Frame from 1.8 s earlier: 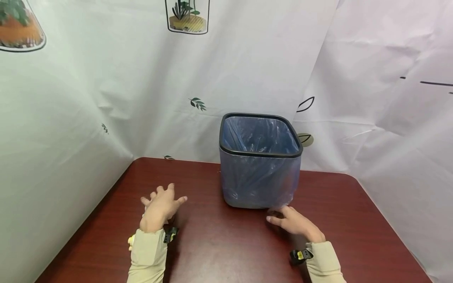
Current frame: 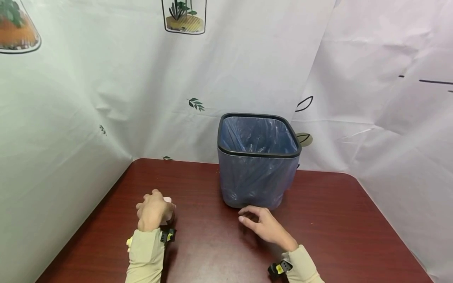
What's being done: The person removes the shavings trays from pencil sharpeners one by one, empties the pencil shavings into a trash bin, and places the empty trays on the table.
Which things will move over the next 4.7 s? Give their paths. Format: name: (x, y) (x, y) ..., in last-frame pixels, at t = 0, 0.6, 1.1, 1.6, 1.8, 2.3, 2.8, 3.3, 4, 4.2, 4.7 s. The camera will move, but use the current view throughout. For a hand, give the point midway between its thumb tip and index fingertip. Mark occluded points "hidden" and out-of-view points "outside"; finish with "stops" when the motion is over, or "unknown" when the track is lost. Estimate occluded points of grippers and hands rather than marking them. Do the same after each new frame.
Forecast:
pink pencil sharpener: (161, 208) (161, 208) (167, 207) (176, 206) (181, 207) (198, 211) (210, 216) (215, 218) stops
left hand: (159, 205) (160, 207) (166, 204) (175, 204) (181, 203) (197, 206) (210, 212) (214, 214) stops
right hand: (235, 219) (229, 222) (227, 224) (225, 224) (224, 224) (223, 223) (220, 224) (217, 228) stops

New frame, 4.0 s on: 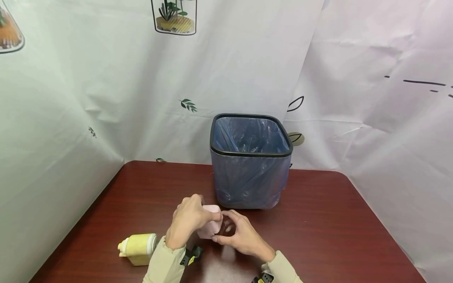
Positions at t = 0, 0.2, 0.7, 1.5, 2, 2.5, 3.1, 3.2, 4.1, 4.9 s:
pink pencil sharpener: (208, 222) (208, 222) (207, 222) (206, 222) (205, 221) (204, 222) (192, 216) (191, 215) (177, 212) (163, 212)
clear plastic shavings tray: hidden hidden (221, 228) (223, 227) (222, 227) (222, 227) (217, 224) (216, 223) (219, 219) (221, 217)
left hand: (207, 216) (207, 215) (208, 214) (206, 215) (205, 215) (203, 216) (191, 207) (189, 206) (172, 202) (158, 208)
right hand: (210, 230) (210, 230) (211, 230) (213, 232) (213, 233) (214, 232) (218, 227) (218, 227) (220, 223) (223, 222)

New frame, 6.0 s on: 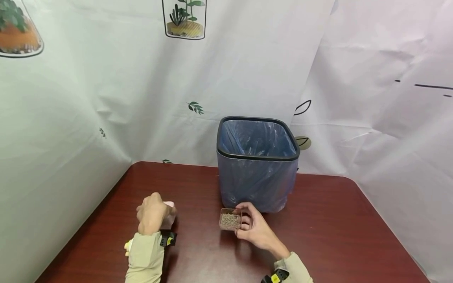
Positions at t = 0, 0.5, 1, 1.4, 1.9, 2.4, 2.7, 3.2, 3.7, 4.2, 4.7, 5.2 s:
clear plastic shavings tray: (231, 219) (232, 218) (235, 216) (241, 213) (242, 213) (247, 212) (250, 213) (253, 214) (258, 215) (263, 216) stops
left hand: (160, 213) (162, 213) (163, 213) (163, 212) (167, 205) (172, 198) (179, 182) (188, 172) (194, 166) (190, 160) (194, 155) (200, 151)
right hand: (232, 223) (235, 221) (238, 220) (243, 217) (244, 217) (249, 217) (253, 217) (256, 218) (261, 219) (266, 220) stops

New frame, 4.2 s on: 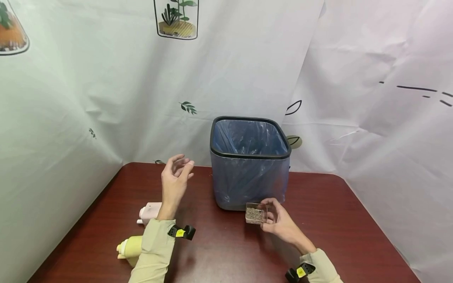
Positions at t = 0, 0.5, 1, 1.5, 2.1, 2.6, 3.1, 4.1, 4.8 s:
clear plastic shavings tray: (256, 214) (257, 215) (257, 213) (256, 210) (257, 208) (259, 206) (258, 205) (259, 198) (260, 194)
left hand: (184, 159) (187, 155) (193, 151) (201, 145) (209, 141) stops
right hand: (259, 218) (261, 219) (260, 218) (260, 216) (260, 213) (263, 211) (261, 209) (264, 200) (265, 196)

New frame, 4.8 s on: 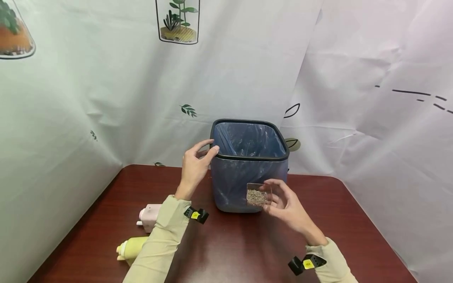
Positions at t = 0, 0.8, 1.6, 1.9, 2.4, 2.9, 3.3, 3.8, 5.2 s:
clear plastic shavings tray: (259, 195) (263, 187) (262, 181) (263, 177) (265, 171) (262, 166) (262, 162) (262, 157) (257, 142)
right hand: (263, 197) (267, 189) (267, 183) (267, 179) (269, 172) (267, 166) (265, 163) (266, 157) (258, 142)

